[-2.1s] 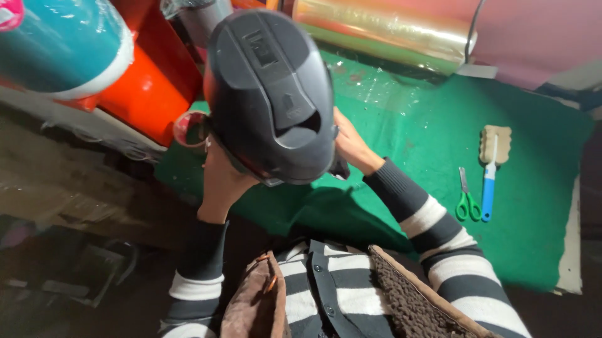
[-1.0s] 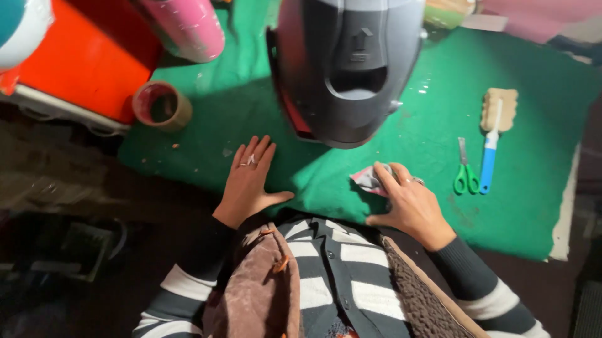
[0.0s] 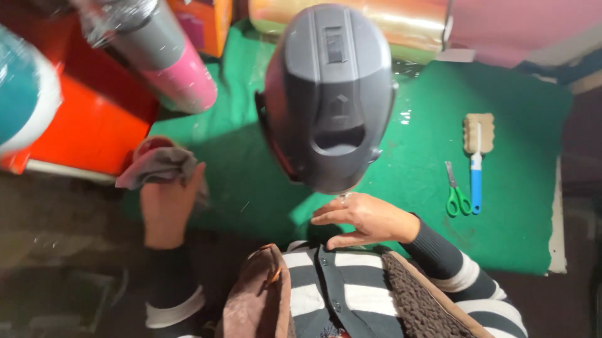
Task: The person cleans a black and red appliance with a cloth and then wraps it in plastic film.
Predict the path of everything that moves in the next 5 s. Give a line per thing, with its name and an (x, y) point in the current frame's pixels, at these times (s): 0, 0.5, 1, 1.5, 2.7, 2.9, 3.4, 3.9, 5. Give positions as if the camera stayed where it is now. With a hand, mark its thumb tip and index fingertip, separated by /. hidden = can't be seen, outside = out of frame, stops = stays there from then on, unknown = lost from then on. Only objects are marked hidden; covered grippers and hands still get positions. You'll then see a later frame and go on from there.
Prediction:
black and red appliance: (326, 99) (306, 102) (307, 103) (365, 136) (372, 110) stops
pink and grey cloth: (162, 169) (210, 159) stops
clear plastic film: (406, 89) (406, 89) (406, 89) (406, 89) (312, 59) (315, 60) (333, 62) (331, 67) (332, 47)
left hand: (206, 174)/(191, 163) (277, 176)/(271, 127) (273, 154)/(276, 128) (323, 174)/(316, 115) (265, 81)/(264, 84) (266, 80)/(265, 82) (267, 74)/(266, 72) (268, 74)/(266, 71) (242, 40)/(236, 43)
right hand: (330, 251)/(312, 221) (354, 194)/(362, 124) (334, 169)/(359, 106) (383, 182)/(384, 164) (421, 148)/(426, 127) (423, 155)/(427, 137) (417, 118)/(421, 107) (421, 110)/(422, 105) (446, 72)/(445, 73)

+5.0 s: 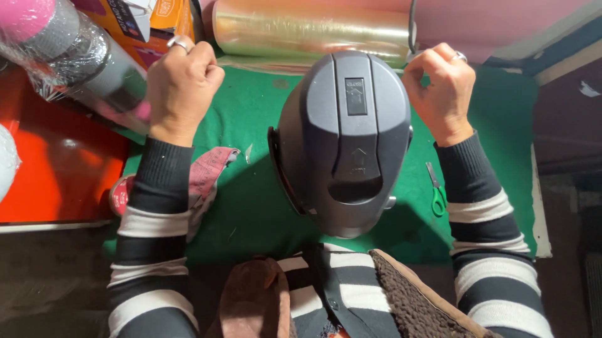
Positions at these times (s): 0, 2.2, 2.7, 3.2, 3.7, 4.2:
clear plastic film: (296, 65) hidden hidden (352, 167) (328, 131) (331, 107)

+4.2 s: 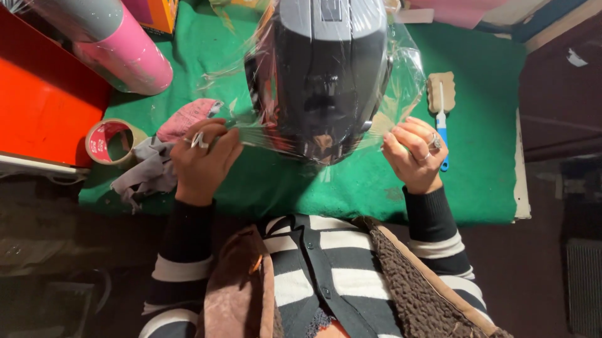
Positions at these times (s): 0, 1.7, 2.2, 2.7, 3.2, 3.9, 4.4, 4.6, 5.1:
clear plastic film: (320, 84) hidden hidden (327, 156) (308, 117) (317, 85) (316, 81) (318, 78) (316, 73)

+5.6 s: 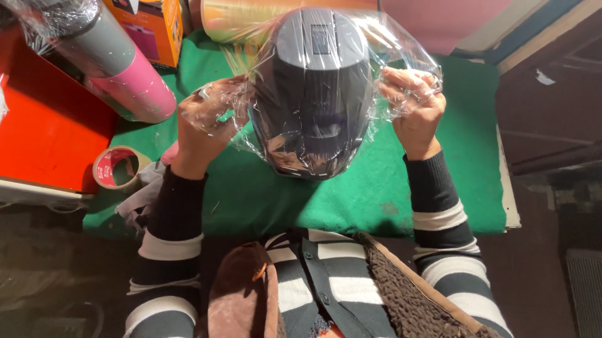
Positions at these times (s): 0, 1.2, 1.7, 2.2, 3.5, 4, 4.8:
clear plastic film: (315, 88) (320, 96) (316, 93) (319, 89) (327, 106) (327, 116) (319, 106)
left hand: (248, 109)/(248, 90) (245, 77)/(246, 70) (245, 87)/(239, 77) (249, 82)/(245, 78) (314, 82)/(300, 36) (276, 96)/(278, 56) (248, 103)/(250, 73)
right hand: (387, 91)/(379, 85) (375, 77)/(380, 73) (377, 99)/(374, 88) (379, 103)/(377, 91) (348, 98)/(374, 17) (397, 108)/(376, 66) (391, 114)/(388, 79)

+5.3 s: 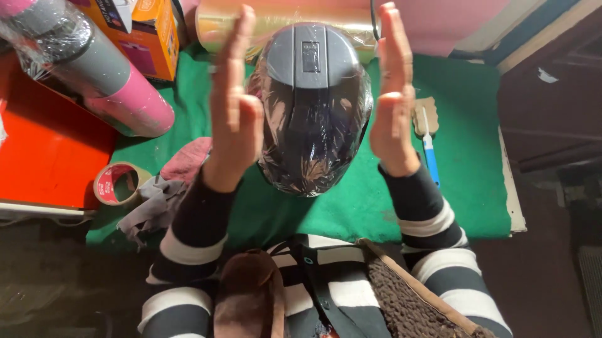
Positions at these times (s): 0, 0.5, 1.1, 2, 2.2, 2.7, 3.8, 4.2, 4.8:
clear plastic film: (309, 109) (307, 110) (311, 107) (306, 110) (308, 110) (302, 103) (302, 103) (306, 109) (299, 122)
left hand: (240, 101)/(239, 22) (264, 90)/(263, 43) (279, 90)/(274, 27) (262, 185)/(253, 119) (253, 188)/(254, 128) (242, 176)/(230, 156) (255, 174)/(236, 124) (284, 172)/(282, 115) (278, 168)/(279, 137)
right hand: (408, 100)/(405, 23) (367, 109)/(361, 43) (358, 113)/(371, 29) (360, 164)/(355, 102) (354, 189)/(349, 116) (347, 205)/(379, 113) (345, 166)/(364, 109) (328, 165)/(326, 128) (330, 167)/(325, 138)

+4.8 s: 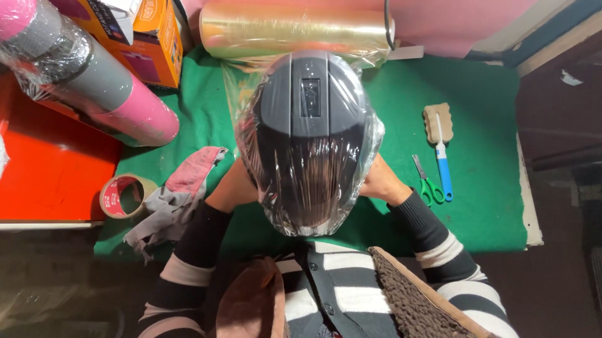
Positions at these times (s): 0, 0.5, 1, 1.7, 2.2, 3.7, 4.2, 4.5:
black and red appliance: (309, 143) (310, 155) (319, 162) (319, 154) (319, 132) (295, 156) stops
clear plastic film: (307, 139) (306, 149) (315, 154) (319, 153) (315, 116) (291, 133) (297, 129) (298, 126)
left hand: (284, 183)/(285, 151) (273, 182)/(274, 149) (271, 180)/(269, 143) (225, 148)/(250, 143) (259, 172)/(262, 160) (228, 178)/(190, 148) (228, 165)/(229, 159) (217, 160)/(208, 161)
right hand: (338, 183)/(334, 152) (351, 173)/(352, 144) (369, 155)/(359, 145) (383, 159)/(371, 145) (353, 164)/(343, 143) (349, 193)/(369, 159) (395, 162)/(391, 138) (525, 159)/(427, 90)

